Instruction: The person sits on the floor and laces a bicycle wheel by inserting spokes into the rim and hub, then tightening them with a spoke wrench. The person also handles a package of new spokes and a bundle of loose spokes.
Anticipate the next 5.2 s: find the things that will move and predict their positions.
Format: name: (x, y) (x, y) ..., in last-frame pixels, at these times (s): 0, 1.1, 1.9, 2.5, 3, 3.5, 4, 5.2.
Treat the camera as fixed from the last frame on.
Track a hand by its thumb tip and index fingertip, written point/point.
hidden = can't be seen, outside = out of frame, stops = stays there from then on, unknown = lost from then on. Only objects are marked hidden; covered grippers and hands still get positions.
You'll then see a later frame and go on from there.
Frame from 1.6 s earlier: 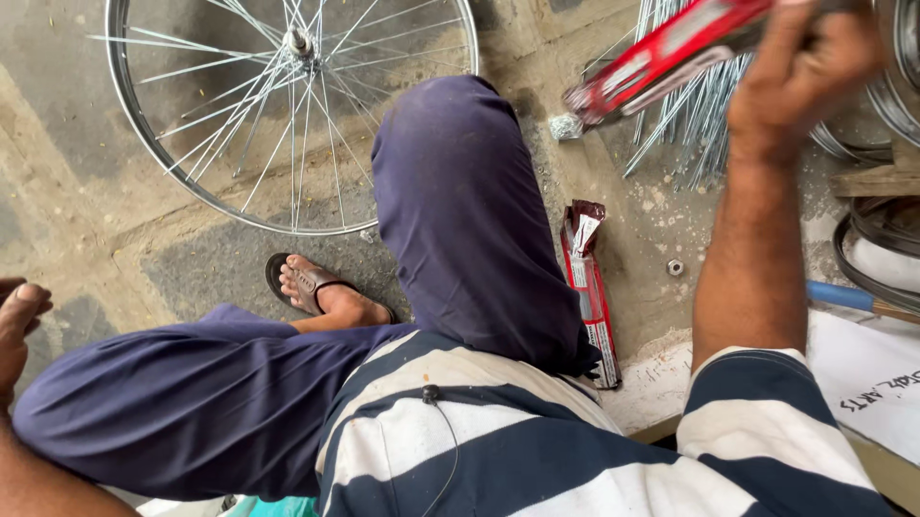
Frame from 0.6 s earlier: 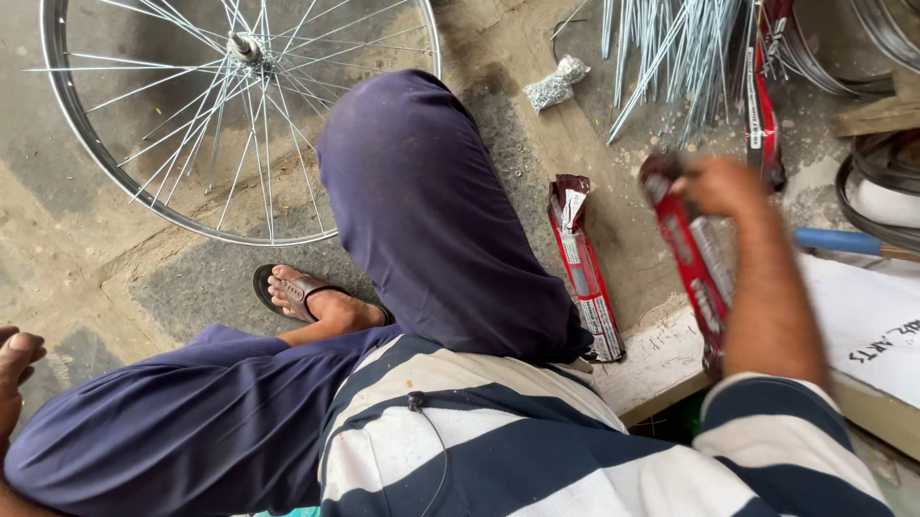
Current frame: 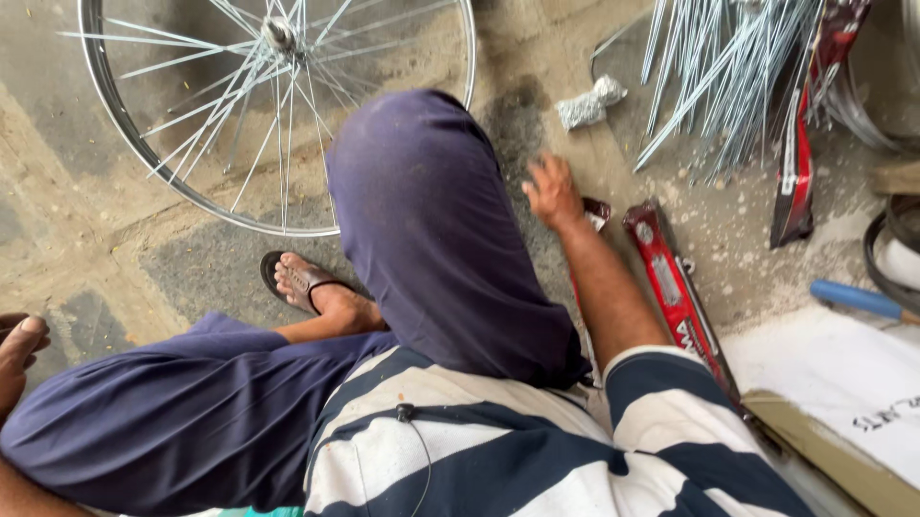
clear bag of spoke nipples: (581, 111) (570, 78) (216, 170) (218, 187) (264, 200) (247, 223) (247, 210) (184, 192)
left hand: (37, 316)/(37, 322) (22, 244)/outside (214, 148)/(220, 120) (213, 153)/(218, 130) (255, 172)/(257, 158) (244, 163)/(273, 153) (273, 199)/(283, 173) (179, 157)/(183, 128)
right hand: (533, 184)/(533, 163) (578, 73)/(587, 65) (212, 151)/(197, 126) (200, 157)/(175, 146) (262, 180)/(252, 170) (247, 210)/(231, 213) (264, 196)/(247, 176) (152, 71)/(160, 75)

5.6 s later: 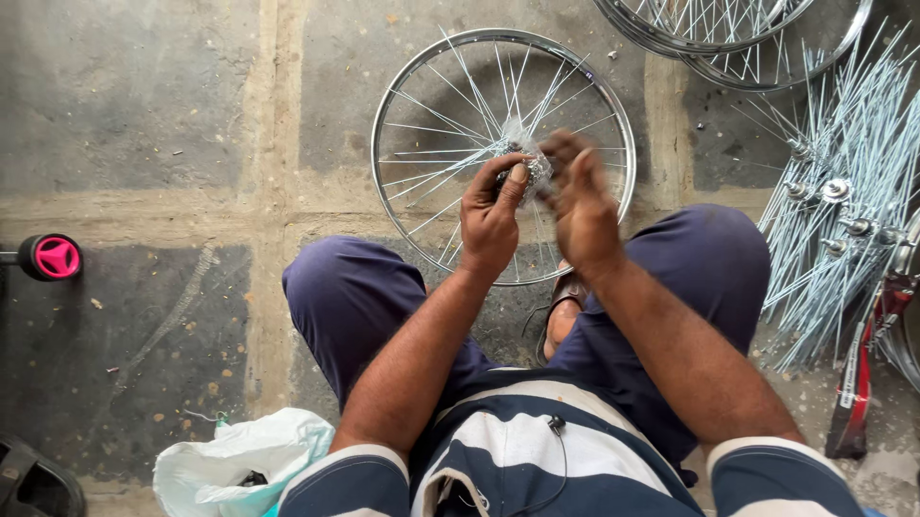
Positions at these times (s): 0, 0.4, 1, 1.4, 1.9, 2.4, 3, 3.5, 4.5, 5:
clear bag of spoke nipples: (533, 168) (577, 166) (638, 310) (629, 312) (634, 310) (634, 319) (642, 325) (645, 316) (683, 280) hidden
left hand: (522, 173)/(529, 159) (540, 181)/(518, 133) (368, 162)/(367, 160) (373, 163)/(372, 162) (374, 178)/(371, 173) (350, 193)/(344, 186) (354, 200)/(350, 191) (367, 198)/(357, 191) (507, 224)/(512, 189) (448, 258)/(454, 236)
right hand: (584, 155)/(561, 136) (617, 139)/(594, 128) (645, 297)/(643, 298) (631, 326)/(641, 314) (642, 317)/(647, 316) (641, 321)/(646, 318) (653, 325)/(657, 324) (661, 326)/(661, 321) (686, 299)/(695, 289) (693, 261)/(699, 258)

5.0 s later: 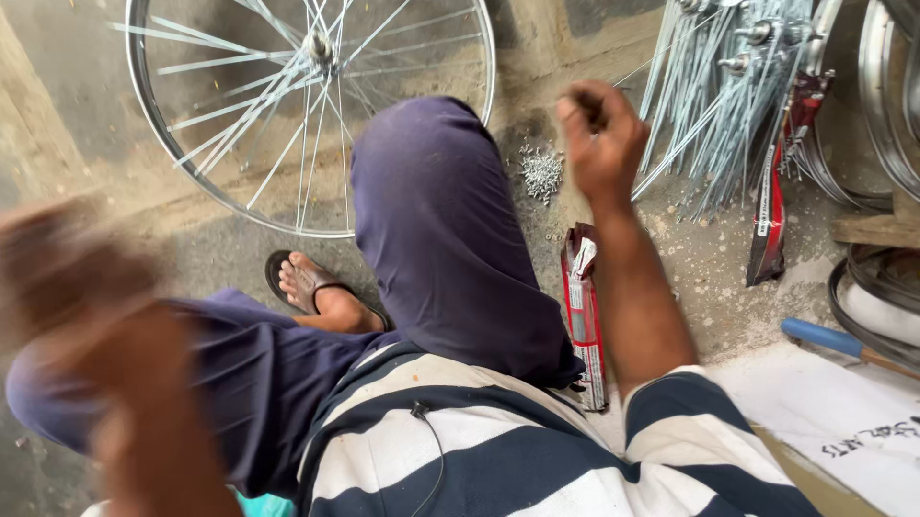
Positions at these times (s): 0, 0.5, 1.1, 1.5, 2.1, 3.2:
small clear bag of washers: hidden (588, 132) (583, 63) (195, 126) (160, 181) (241, 196)
left hand: (210, 235)/(208, 200) (201, 415)/(195, 401) (130, 421)/(114, 408) (92, 240)/(52, 179) (83, 209)/(91, 189) (230, 193)/(229, 194)
right hand: (563, 105)/(570, 96) (581, 156)/(579, 125) (569, 81)/(592, 52) (193, 180)/(165, 112) (194, 156)/(187, 156) (225, 202)/(218, 195)

